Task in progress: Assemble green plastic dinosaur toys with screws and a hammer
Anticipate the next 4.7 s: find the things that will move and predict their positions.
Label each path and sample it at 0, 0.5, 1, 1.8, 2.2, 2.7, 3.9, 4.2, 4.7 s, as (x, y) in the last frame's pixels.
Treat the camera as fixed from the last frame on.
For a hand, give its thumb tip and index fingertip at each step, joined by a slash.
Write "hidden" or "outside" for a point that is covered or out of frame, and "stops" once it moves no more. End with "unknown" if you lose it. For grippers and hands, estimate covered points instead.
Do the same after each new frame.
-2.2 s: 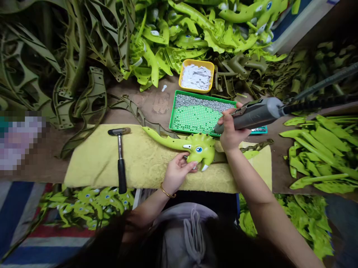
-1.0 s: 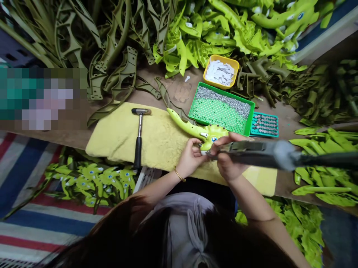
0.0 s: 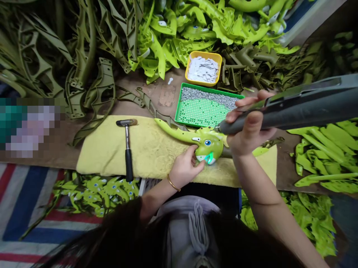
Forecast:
grey electric screwdriver: (294, 109) (243, 133) (242, 142) (253, 101) (236, 128) (227, 140) (213, 96) (188, 99) (219, 92)
assembled green dinosaur bow toy: (208, 144) (193, 149) (192, 148) (204, 151) (192, 151) (186, 150) (175, 152) (164, 150) (176, 154)
left hand: (204, 162)/(199, 149) (179, 138)/(170, 139) (180, 132)/(173, 133) (184, 137)/(178, 138) (184, 137)/(178, 137) (183, 138)/(178, 137) (172, 136)/(168, 135) (170, 136)/(167, 136) (169, 138)/(157, 131)
right hand: (249, 117)/(257, 97) (205, 143)/(214, 121) (203, 144)/(211, 124) (219, 104)/(229, 93) (194, 139)/(202, 118) (188, 148)/(198, 127) (170, 108)/(182, 81) (148, 116)/(158, 97) (176, 113)/(186, 86)

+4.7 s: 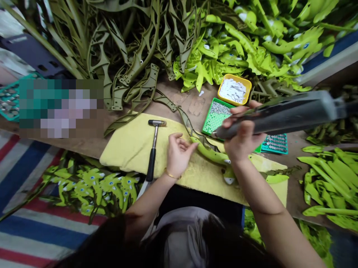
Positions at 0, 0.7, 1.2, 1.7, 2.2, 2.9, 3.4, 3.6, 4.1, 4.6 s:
grey electric screwdriver: (276, 116) (292, 115) stops
assembled green dinosaur bow toy: (225, 161) (226, 174) (112, 182) (139, 156) (162, 147) (160, 142) (161, 143) (154, 147) (133, 169) (106, 182)
hammer with black handle: (154, 148) (154, 148) (154, 148) (154, 148) hidden hidden hidden hidden hidden (158, 154)
left hand: (201, 144)/(190, 136) (215, 176)/(217, 159) (97, 204)/(79, 187) (138, 189)/(138, 170) (161, 174)/(159, 169) (161, 166)/(160, 164) (161, 170)/(160, 166) (156, 172)/(151, 166) (129, 183)/(113, 176) (104, 206)/(99, 191)
right hand: (244, 127)/(245, 106) (237, 92)/(235, 92) (243, 86)/(242, 87) unknown

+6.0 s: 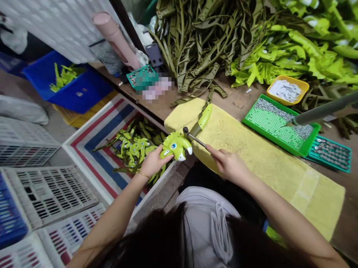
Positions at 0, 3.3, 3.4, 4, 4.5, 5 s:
hammer with black handle: (205, 146) (195, 104) stops
hollow green dinosaur shell half: hidden outside outside (290, 162) (281, 156) (285, 159)
left hand: (173, 155)/(167, 153) (257, 141)/(271, 139) (272, 156)/(281, 156) (293, 153)/(282, 146) (287, 151)/(281, 148) (287, 151)/(281, 150)
right hand: (215, 157)/(207, 146) outside outside (313, 149)/(307, 146) (294, 156)/(292, 155) (316, 151)/(310, 150)

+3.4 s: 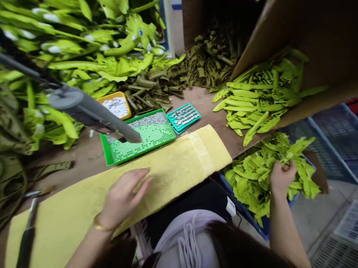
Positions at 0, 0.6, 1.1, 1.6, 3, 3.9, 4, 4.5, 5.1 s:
hollow green dinosaur shell half: (294, 152) (172, 158) (164, 160) (168, 157) (167, 168) (168, 169) (169, 168) (170, 166) (169, 161)
olive green plastic bow limb: hidden hidden hidden hidden hidden outside (2, 177) (106, 210) (120, 194)
left hand: (149, 182)/(153, 174) (160, 156)/(160, 149) (160, 156)/(162, 150) (160, 156)/(163, 151) (177, 195)/(178, 181) (22, 183)/outside (24, 187)/outside (157, 186)/(155, 171) (160, 176)/(158, 163)
right hand: (275, 163)/(289, 163) (177, 125)/(176, 124) (168, 153)/(168, 150) (173, 133)/(173, 133) (173, 170)/(167, 167) (174, 168)/(177, 165) (175, 168)/(176, 167) (176, 167)/(179, 163) (176, 160)/(175, 160)

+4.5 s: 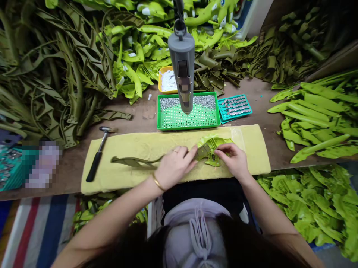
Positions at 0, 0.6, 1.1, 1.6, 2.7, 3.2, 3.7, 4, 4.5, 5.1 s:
hollow green dinosaur shell half: (210, 148) (208, 144) (207, 145) (205, 144) (206, 144) (207, 145) (206, 145) (207, 146) (214, 140) (211, 140)
olive green plastic bow limb: (154, 161) (163, 154) (163, 152) (162, 153) (167, 145) (169, 144) (172, 143) (169, 144) stops
left hand: (194, 161)/(195, 147) (196, 154)/(197, 142) (195, 154)/(196, 144) (195, 154)/(197, 143) (159, 151)/(154, 148) (163, 141)/(162, 142) (169, 146)/(159, 138) (205, 148)/(205, 149) (207, 145)/(203, 141) (206, 154)/(206, 146)
right hand: (215, 152)/(218, 150) (217, 145)/(215, 145) (208, 142)/(205, 140) (206, 146)/(203, 141) (209, 144)/(205, 138) (208, 142)/(204, 136) (208, 144)/(204, 137) (209, 143)/(205, 137) (207, 150)/(205, 147) (209, 151)/(209, 151)

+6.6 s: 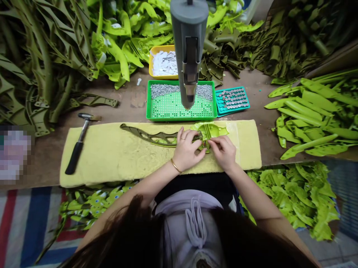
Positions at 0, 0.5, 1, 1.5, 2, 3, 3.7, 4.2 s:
hollow green dinosaur shell half: (208, 133) (210, 135) (210, 135) (208, 135) (198, 136) (200, 138) hidden hidden
olive green plastic bow limb: (160, 138) (160, 137) (159, 137) (158, 138) (148, 142) (151, 139) (146, 139) (146, 139)
green dinosaur shell half with blue eye: hidden hidden hidden hidden hidden (281, 23) (191, 145) (191, 140)
left hand: (205, 148)/(202, 147) (205, 141)/(201, 145) (206, 143)/(201, 145) (200, 145)/(200, 148) (187, 151)/(192, 149) (185, 153)/(191, 147) (154, 149)/(159, 144) (151, 154)/(143, 151)
right hand: (211, 142)/(209, 141) (209, 152)/(208, 150) (209, 151)/(206, 149) (208, 150)/(207, 151) (201, 152)/(202, 150) (312, 42)/(308, 13) (207, 152)/(201, 129) (205, 148)/(201, 129)

